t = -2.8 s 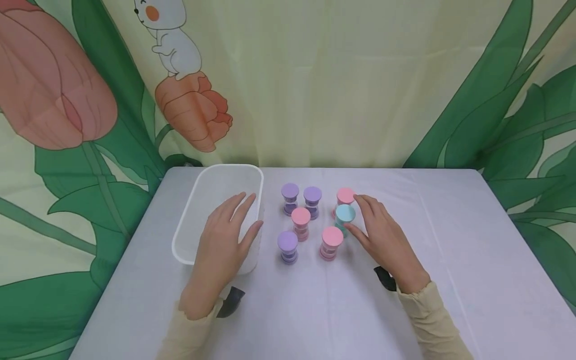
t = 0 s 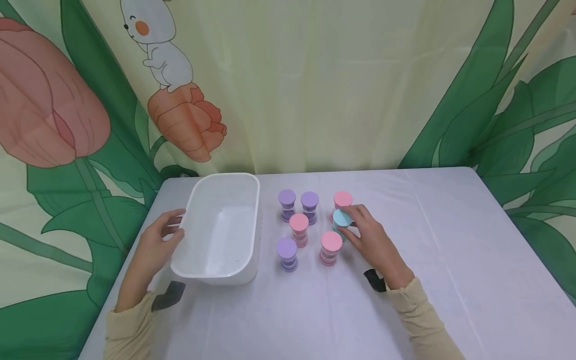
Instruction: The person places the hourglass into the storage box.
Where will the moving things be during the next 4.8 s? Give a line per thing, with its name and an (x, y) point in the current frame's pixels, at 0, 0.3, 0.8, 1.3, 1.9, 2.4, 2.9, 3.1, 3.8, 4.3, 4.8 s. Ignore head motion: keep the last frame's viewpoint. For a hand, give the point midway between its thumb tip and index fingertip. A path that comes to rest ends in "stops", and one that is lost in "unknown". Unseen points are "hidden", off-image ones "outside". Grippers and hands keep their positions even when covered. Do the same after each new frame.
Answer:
teal hourglass: (341, 223) (343, 223) (344, 222) (344, 219) (343, 215) (335, 209) (326, 201) (319, 198) (292, 193) (273, 190) (255, 189)
right hand: (342, 220) (344, 220) (346, 218) (347, 217) (346, 211) (338, 205) (328, 197) (322, 193) (293, 187) (272, 184) (252, 183)

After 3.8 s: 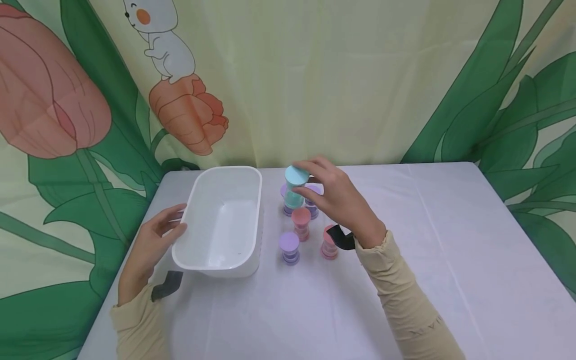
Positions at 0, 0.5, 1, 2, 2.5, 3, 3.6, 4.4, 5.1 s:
teal hourglass: (295, 187) (276, 183) (258, 183) (228, 184) (218, 186) (214, 184) (214, 184) (220, 194) (222, 201)
right hand: (297, 181) (276, 177) (256, 177) (223, 177) (211, 178) (205, 176) (206, 177) (214, 189) (218, 196)

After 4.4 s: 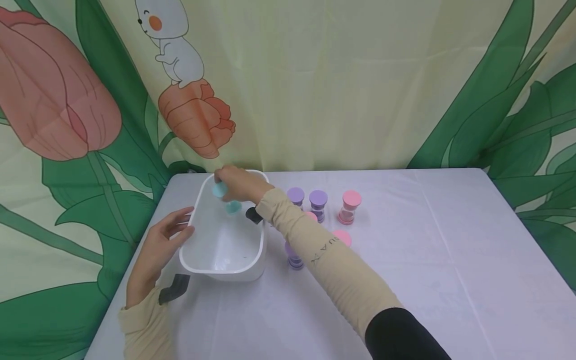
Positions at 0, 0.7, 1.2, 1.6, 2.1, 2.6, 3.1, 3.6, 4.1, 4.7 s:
right hand: (221, 192) (225, 199) (224, 197) (220, 191) (218, 186) (230, 183) (251, 181) (276, 181) (293, 184) (319, 185)

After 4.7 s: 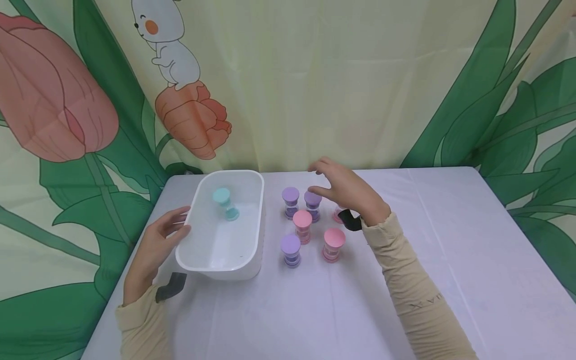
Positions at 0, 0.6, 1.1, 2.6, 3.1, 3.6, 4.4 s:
pink hourglass: (340, 212) (340, 212) (340, 212) (339, 200) (338, 187) (331, 180) (316, 178)
right hand: (313, 183) (330, 191) (337, 194) (339, 190) (338, 180) (331, 172) (315, 169)

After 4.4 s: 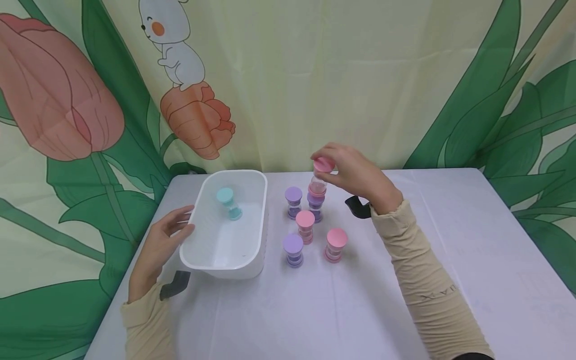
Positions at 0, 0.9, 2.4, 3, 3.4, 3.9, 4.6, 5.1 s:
pink hourglass: (320, 177) (297, 175) (265, 174) (257, 177) (253, 178) (251, 182) (249, 191) (249, 196)
right hand: (318, 169) (294, 167) (260, 167) (251, 170) (247, 169) (245, 175) (242, 185) (243, 191)

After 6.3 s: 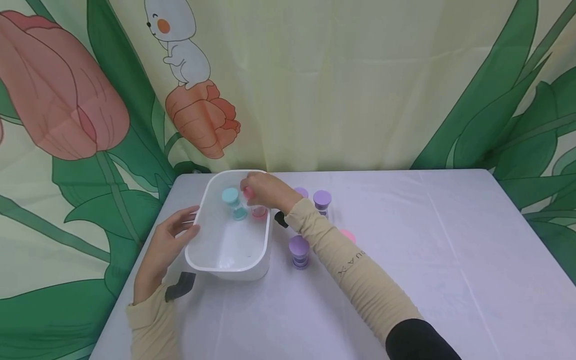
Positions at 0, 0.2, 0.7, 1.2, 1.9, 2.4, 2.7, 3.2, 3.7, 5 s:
right hand: (251, 200) (251, 200) (249, 197) (251, 194) (269, 189) (285, 188) (296, 188) (311, 191) (319, 196) (319, 198)

